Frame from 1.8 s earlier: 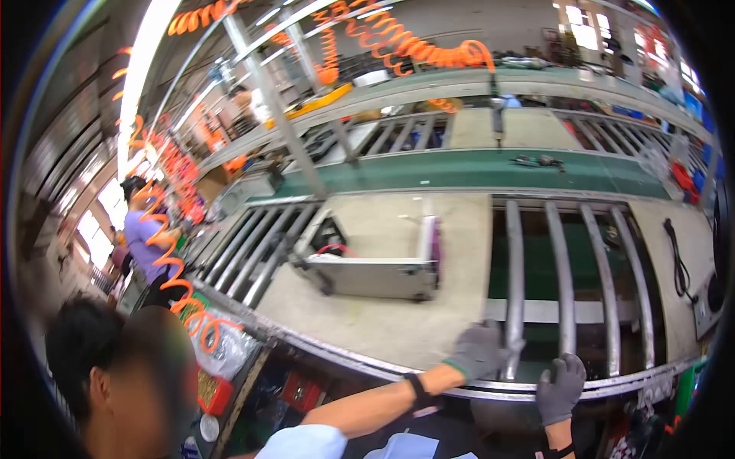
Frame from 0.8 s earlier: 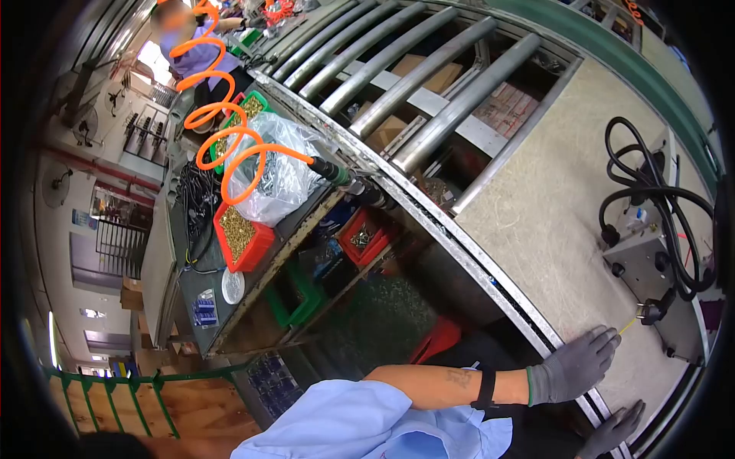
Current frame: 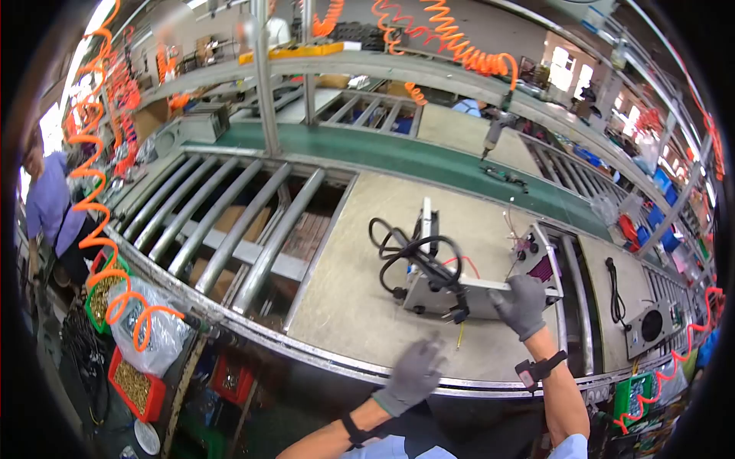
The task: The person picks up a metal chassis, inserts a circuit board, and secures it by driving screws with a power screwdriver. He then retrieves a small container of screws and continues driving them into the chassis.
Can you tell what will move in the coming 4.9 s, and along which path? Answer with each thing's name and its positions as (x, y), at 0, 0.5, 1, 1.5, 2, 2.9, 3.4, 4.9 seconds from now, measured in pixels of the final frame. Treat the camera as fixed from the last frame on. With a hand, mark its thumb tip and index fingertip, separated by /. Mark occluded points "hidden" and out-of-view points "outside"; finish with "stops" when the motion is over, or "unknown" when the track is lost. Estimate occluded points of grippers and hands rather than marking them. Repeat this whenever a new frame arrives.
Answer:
gray metal chassis: (480, 287) (468, 321) (467, 319) (457, 297) (457, 297) (473, 318) (457, 307) (456, 310)
black power cord: (416, 258) (353, 278) (383, 242) (383, 241) (383, 247) (378, 262) stops
left hand: (444, 366)/(446, 349) (374, 275)/(367, 255) (388, 271)/(375, 245) (388, 273)/(376, 244) (388, 266)/(375, 242) (432, 325)/(429, 286) (184, 401)/(176, 394) (127, 382)/(126, 380)
right hand: (490, 293)/(508, 287) (486, 331)/(506, 322) (473, 307)/(466, 322) (420, 251)/(419, 229) (435, 284)/(437, 306) (421, 283)/(438, 283) (485, 279)/(488, 266) (491, 325)/(501, 306)

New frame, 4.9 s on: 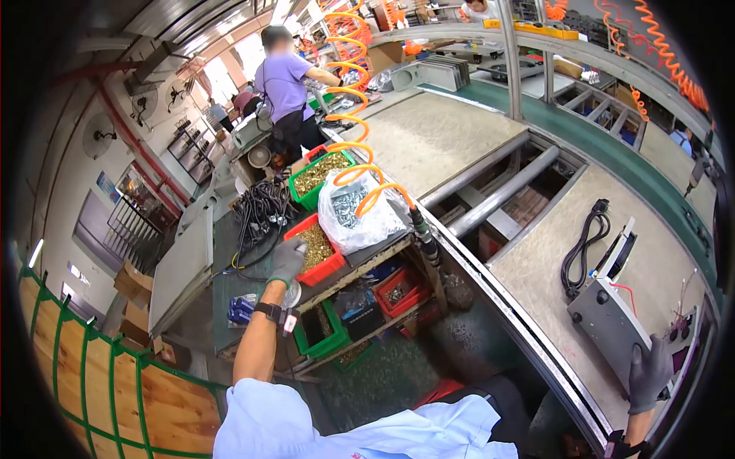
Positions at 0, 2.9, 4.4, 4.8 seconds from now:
left hand: (306, 246)/(305, 244) (338, 248)/(339, 246) unknown

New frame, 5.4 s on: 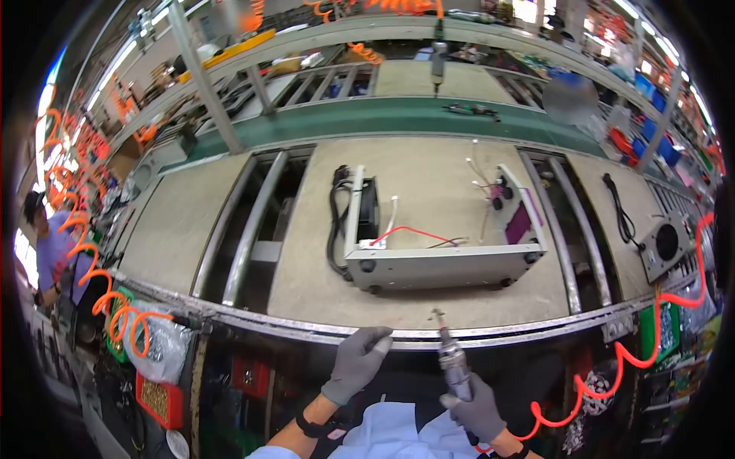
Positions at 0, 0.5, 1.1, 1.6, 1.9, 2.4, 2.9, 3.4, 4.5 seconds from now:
pneumatic screwdriver with red hose: (455, 367) (479, 354) (478, 357) (476, 356) (474, 354) (478, 347) (473, 352) (473, 353) (481, 366)
left hand: (386, 339)/(387, 331) (221, 351)/(220, 345) (162, 347)/(159, 344) (161, 349)/(158, 345) (154, 349)/(152, 342) (146, 343)/(150, 340) (292, 350)/(298, 352) (399, 310)/(401, 303) (449, 372)/(446, 367)
right hand: (443, 399)/(452, 385) (467, 379)/(474, 362) (464, 381)/(474, 357) (463, 379)/(472, 359) (461, 378)/(471, 357) (469, 375)/(476, 355) (463, 379)/(471, 367) (458, 377)/(467, 366) (466, 392)/(475, 386)

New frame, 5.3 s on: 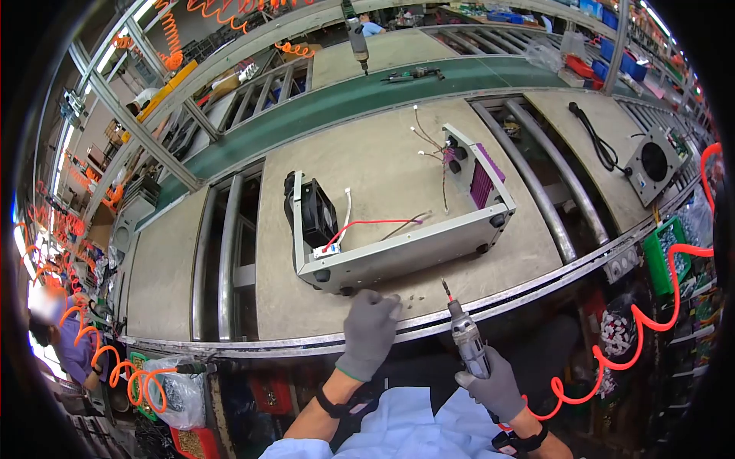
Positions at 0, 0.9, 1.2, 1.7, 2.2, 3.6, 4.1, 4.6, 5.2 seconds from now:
pneumatic screwdriver with red hose: (469, 344) (469, 320) (470, 320) (467, 316) (468, 316) (444, 369) (416, 387) (422, 350) (401, 339)
left hand: (398, 306)/(397, 298) (436, 216)/(433, 222) (441, 220)/(437, 225) (443, 220)/(442, 226) (444, 223)/(439, 230) (399, 306)/(406, 308) (366, 334)/(377, 338) (371, 316)/(375, 306) (351, 233)/(350, 238)
right hand: (458, 378)/(468, 361) (454, 358)/(467, 347) (455, 358)/(467, 348) (455, 355)/(464, 345) (461, 346)/(466, 346) (436, 401)/(450, 382) (416, 419)/(423, 401) (414, 385)/(423, 372) (389, 372)/(401, 362)

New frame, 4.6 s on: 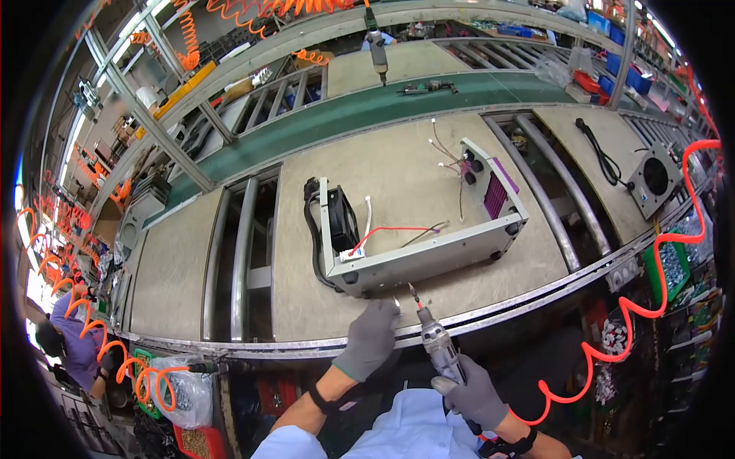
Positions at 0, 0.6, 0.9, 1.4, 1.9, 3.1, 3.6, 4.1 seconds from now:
pneumatic screwdriver with red hose: (441, 350) (422, 339) (419, 337) (413, 338) (426, 339) (469, 336) (470, 344) (471, 350)
left hand: (390, 319)/(395, 309) (380, 238)/(378, 243) (389, 247)/(387, 250) (393, 252)/(387, 255) (397, 236)/(389, 233) (436, 277)/(435, 282) (433, 281)/(430, 291) (432, 293)/(434, 299)
right hand: (434, 382)/(441, 371) (412, 369)/(421, 361) (408, 367)/(417, 363) (407, 365)/(410, 368) (420, 370)/(426, 365) (467, 361)/(468, 360) (472, 371)/(471, 367) (476, 380)/(472, 369)

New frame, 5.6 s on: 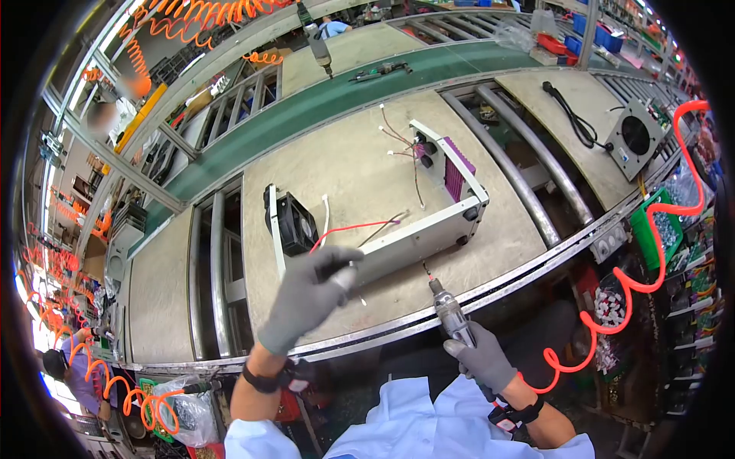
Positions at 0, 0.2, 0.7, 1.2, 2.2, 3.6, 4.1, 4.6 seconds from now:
gray metal chassis: (388, 239) (388, 239) (395, 250) (389, 250) (392, 254) (383, 245) stops
pneumatic screwdriver with red hose: (454, 319) (449, 315) (447, 315) (446, 312) (441, 313) (432, 356) (444, 352) (432, 361)
left hand: (353, 272)/(360, 261) (363, 200)/(367, 200) (416, 240)/(415, 243) (418, 247)/(418, 250) (398, 258)/(404, 252) outside (371, 313)/(374, 304) (390, 303)/(393, 305)
right hand: (448, 345)/(455, 339) (444, 342)/(451, 338) (440, 339)/(447, 334) (441, 339)/(448, 334) (438, 336)/(441, 332) (427, 385)/(437, 373) (437, 381)/(447, 373) (427, 392)/(437, 377)

